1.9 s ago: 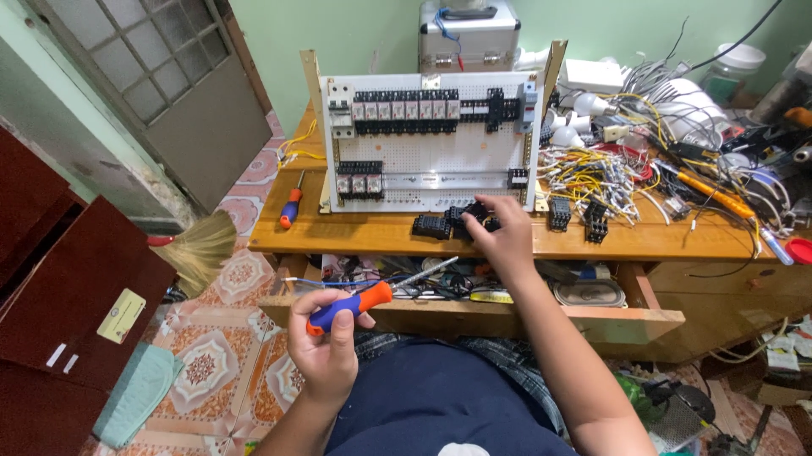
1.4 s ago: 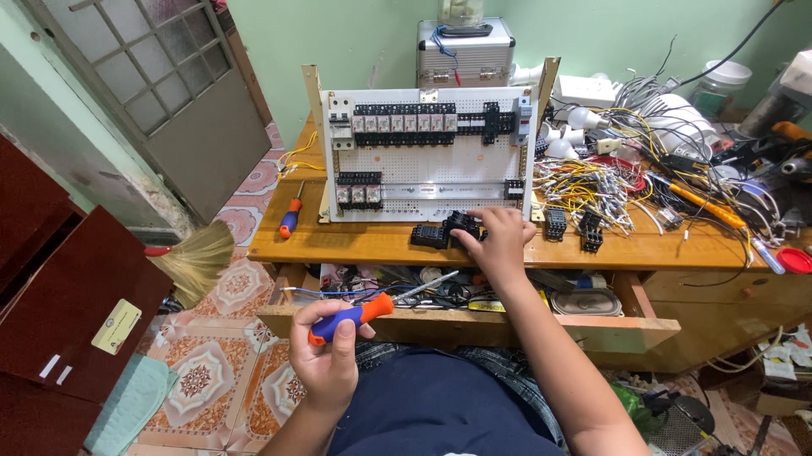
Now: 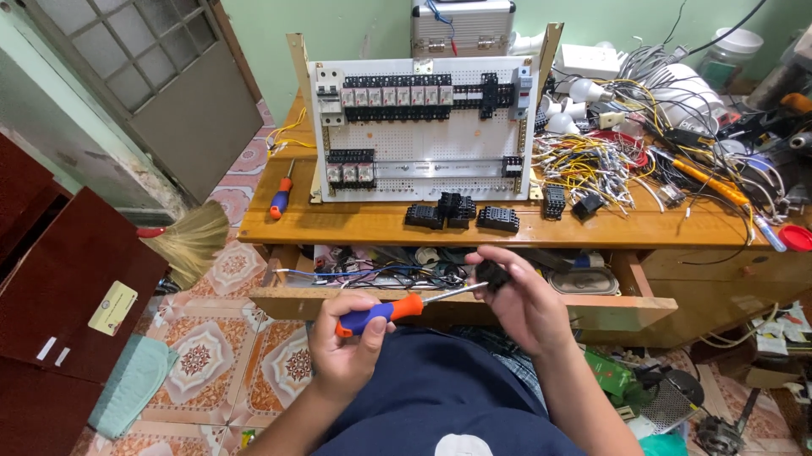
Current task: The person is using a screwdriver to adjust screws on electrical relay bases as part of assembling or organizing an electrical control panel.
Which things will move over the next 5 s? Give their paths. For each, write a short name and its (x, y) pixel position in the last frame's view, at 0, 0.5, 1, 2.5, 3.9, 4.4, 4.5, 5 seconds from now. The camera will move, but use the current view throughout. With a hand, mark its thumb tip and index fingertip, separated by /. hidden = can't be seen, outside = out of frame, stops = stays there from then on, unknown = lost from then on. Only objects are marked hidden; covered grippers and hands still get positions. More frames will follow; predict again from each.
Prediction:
orange and blue screwdriver: (401, 308) (408, 316) (403, 317) (423, 341) (420, 318) (428, 329) (430, 334) (440, 315)
small black relay base: (492, 274) (498, 274) (505, 269) (505, 281) (514, 292) (520, 290) (518, 292) (532, 279)
left hand: (380, 320)/(369, 307) (390, 335)/(377, 323) (386, 334)/(373, 322) (424, 380)/(408, 369) (394, 338)/(392, 310) (414, 358)/(408, 332) (422, 370)/(421, 346) (424, 356)/(407, 295)
right hand: (514, 269)/(482, 251) (516, 263)/(504, 240) (532, 268)/(497, 247) (510, 294)/(504, 244) (516, 305)/(515, 275) (527, 304)/(522, 272) (523, 304)/(517, 273) (538, 295)/(534, 260)

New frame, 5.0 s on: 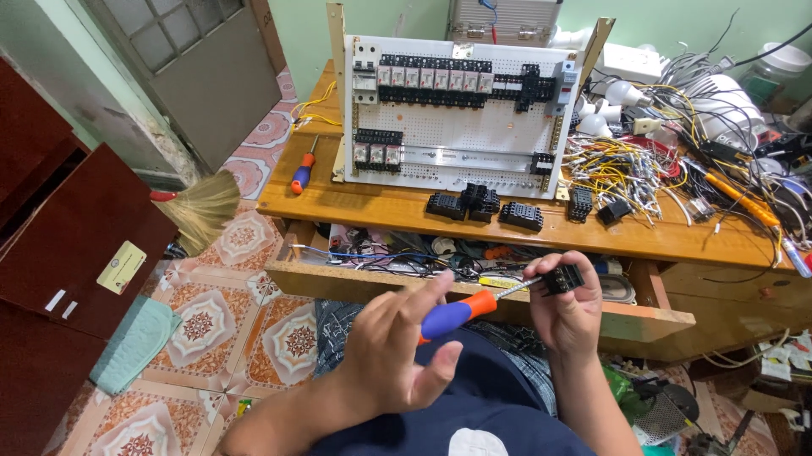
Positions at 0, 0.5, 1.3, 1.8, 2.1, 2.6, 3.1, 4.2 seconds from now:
orange and blue screwdriver: (473, 305) (458, 299) (447, 297) (454, 307) (457, 306) (451, 297) (438, 291) (433, 296)
small black relay base: (561, 279) (542, 274) (526, 278) (533, 273) (534, 275) (543, 278) (542, 297) (531, 304)
left hand: (453, 344)/(441, 281) (439, 322)/(426, 282) (433, 321)/(422, 305) (440, 332)/(428, 319) (444, 332)/(434, 319) (434, 312)/(433, 299) (413, 289)/(416, 267) (398, 282)/(413, 286)
right hand: (565, 295)/(563, 260) (548, 292)/(544, 239) (521, 292)/(528, 261) (536, 289)/(533, 256) (534, 289)/(532, 259) (536, 292)/(536, 264) (525, 307)/(539, 284) (511, 311)/(520, 291)

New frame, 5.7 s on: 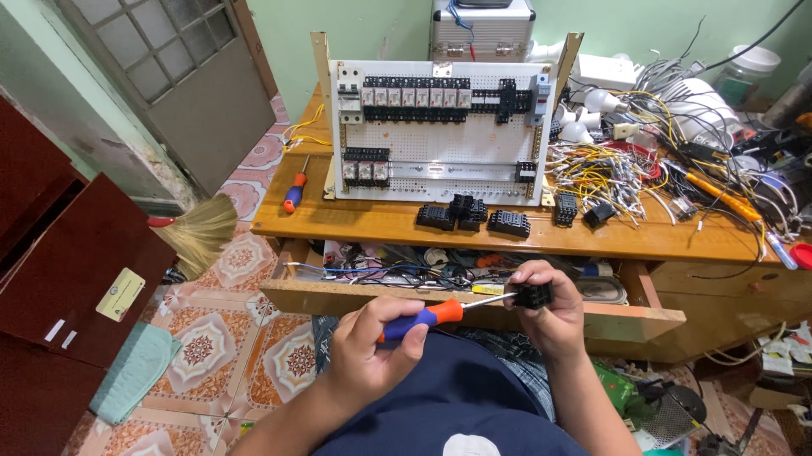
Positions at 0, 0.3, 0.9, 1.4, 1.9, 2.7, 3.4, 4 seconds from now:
orange and blue screwdriver: (441, 313) (446, 320) (455, 325) (442, 317) (427, 305) (424, 299) (435, 315) (443, 333)
small black relay base: (532, 295) (539, 286) (537, 285) (535, 293) (533, 313) (521, 292) (516, 296) (525, 301)
left hand: (422, 330)/(416, 307) (428, 340)/(419, 323) (443, 350)/(438, 338) (423, 328)/(417, 319) (396, 291)/(395, 300) (399, 301)/(405, 291) (417, 345)/(412, 326) (422, 363)/(419, 349)
right hand: (530, 306)/(531, 284) (539, 301)/(541, 272) (534, 299)/(537, 272) (528, 305)/(533, 281) (510, 321)/(522, 299) (511, 309)/(515, 305) (519, 315)/(516, 272) (537, 309)/(532, 288)

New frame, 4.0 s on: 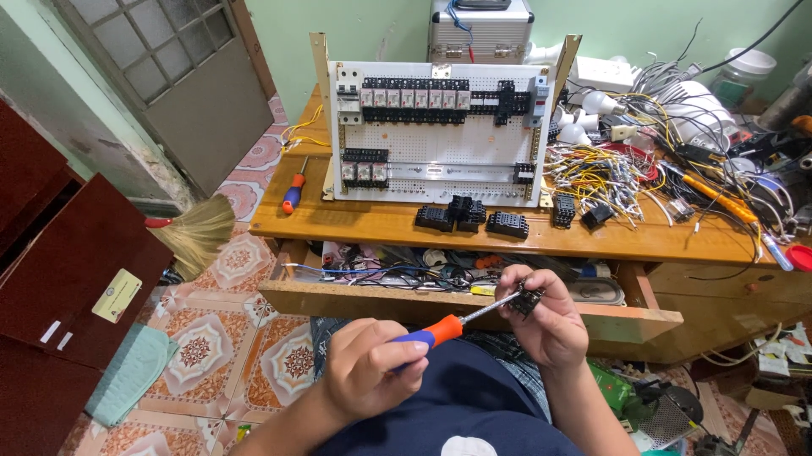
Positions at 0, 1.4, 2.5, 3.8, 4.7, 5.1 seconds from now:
orange and blue screwdriver: (441, 332) (433, 312) (431, 303) (436, 308) (446, 312) (449, 317)
small black relay base: (523, 300) (529, 289) (521, 285) (531, 282) (528, 270) (527, 271)
left hand: (421, 362)/(418, 348) (407, 331)/(405, 300) (413, 326)/(403, 292) (415, 324)/(416, 307) (430, 335)/(420, 318) (435, 345)/(427, 328)
right hand: (535, 309)/(530, 288) (537, 303)/(540, 263) (525, 302)/(524, 256) (533, 299)/(533, 259) (536, 283)/(533, 243) (533, 285)/(530, 245)

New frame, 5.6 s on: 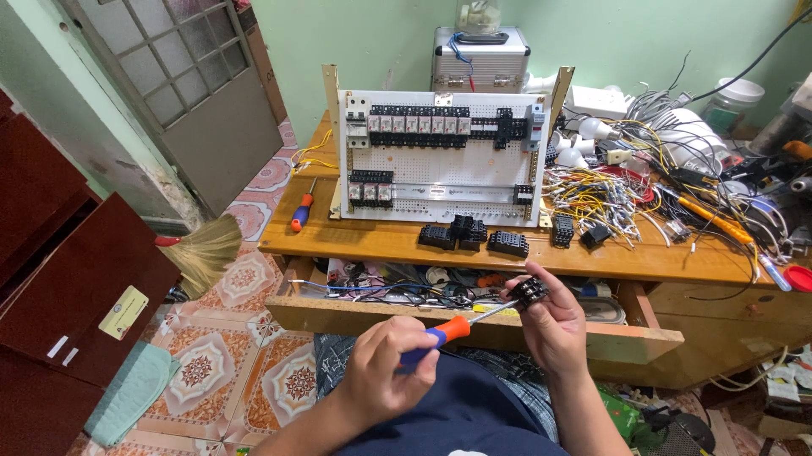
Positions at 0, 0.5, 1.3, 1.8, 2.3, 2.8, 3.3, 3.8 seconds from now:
orange and blue screwdriver: (450, 331) (447, 329) (439, 324) (434, 323) (449, 332) (456, 332) (446, 328) (341, 292)
small black relay base: (529, 291) (533, 295) (525, 301) (527, 290) (521, 290) (525, 290) (522, 292) (503, 283)
left hand: (434, 357)/(428, 340) (433, 353)/(425, 328) (420, 347)/(405, 298) (418, 345)/(405, 329) (433, 357)/(421, 340) (444, 360)/(436, 337) (429, 350)/(423, 318) (316, 313)/(314, 297)
right hand: (534, 307)/(531, 267) (536, 310)/(538, 272) (528, 315)/(530, 282) (538, 302)/(531, 261) (532, 303)/(523, 263) (531, 305)/(531, 264) (525, 309)/(527, 269) (495, 290)/(501, 255)

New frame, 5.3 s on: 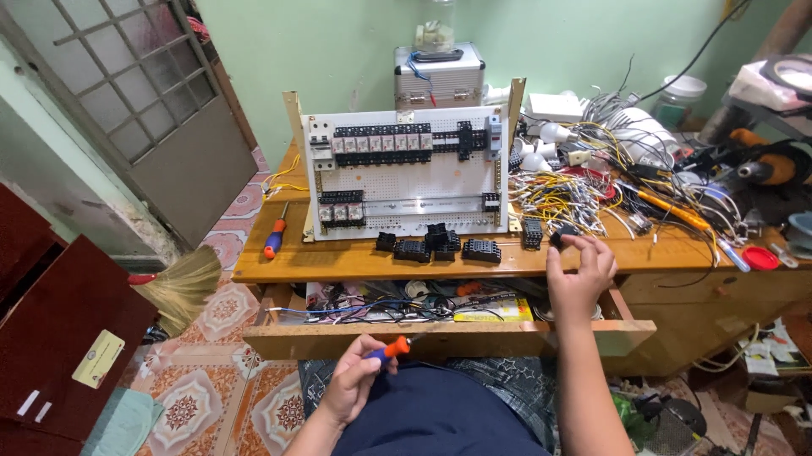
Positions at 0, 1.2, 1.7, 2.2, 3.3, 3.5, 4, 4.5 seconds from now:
orange and blue screwdriver: (395, 348) (397, 358) (396, 355) (393, 323) (412, 338) (417, 341) stops
black relay base: (532, 234) (542, 260) (525, 268) (510, 277) (496, 290) (496, 292) (489, 300) (497, 308)
left hand: (379, 361)/(379, 350) (379, 369)/(382, 357) (378, 363)/(385, 351) (369, 342)/(377, 325) (400, 359)/(404, 339) (406, 365)/(410, 341) (405, 366)/(410, 346) (403, 363)/(401, 354)
right hand: (554, 250)/(561, 242) (564, 253)/(540, 248) (525, 274)/(524, 246) (509, 270)/(501, 253) (504, 294)/(490, 264) (501, 300)/(493, 268) (483, 314)/(481, 281) (481, 317)/(491, 292)

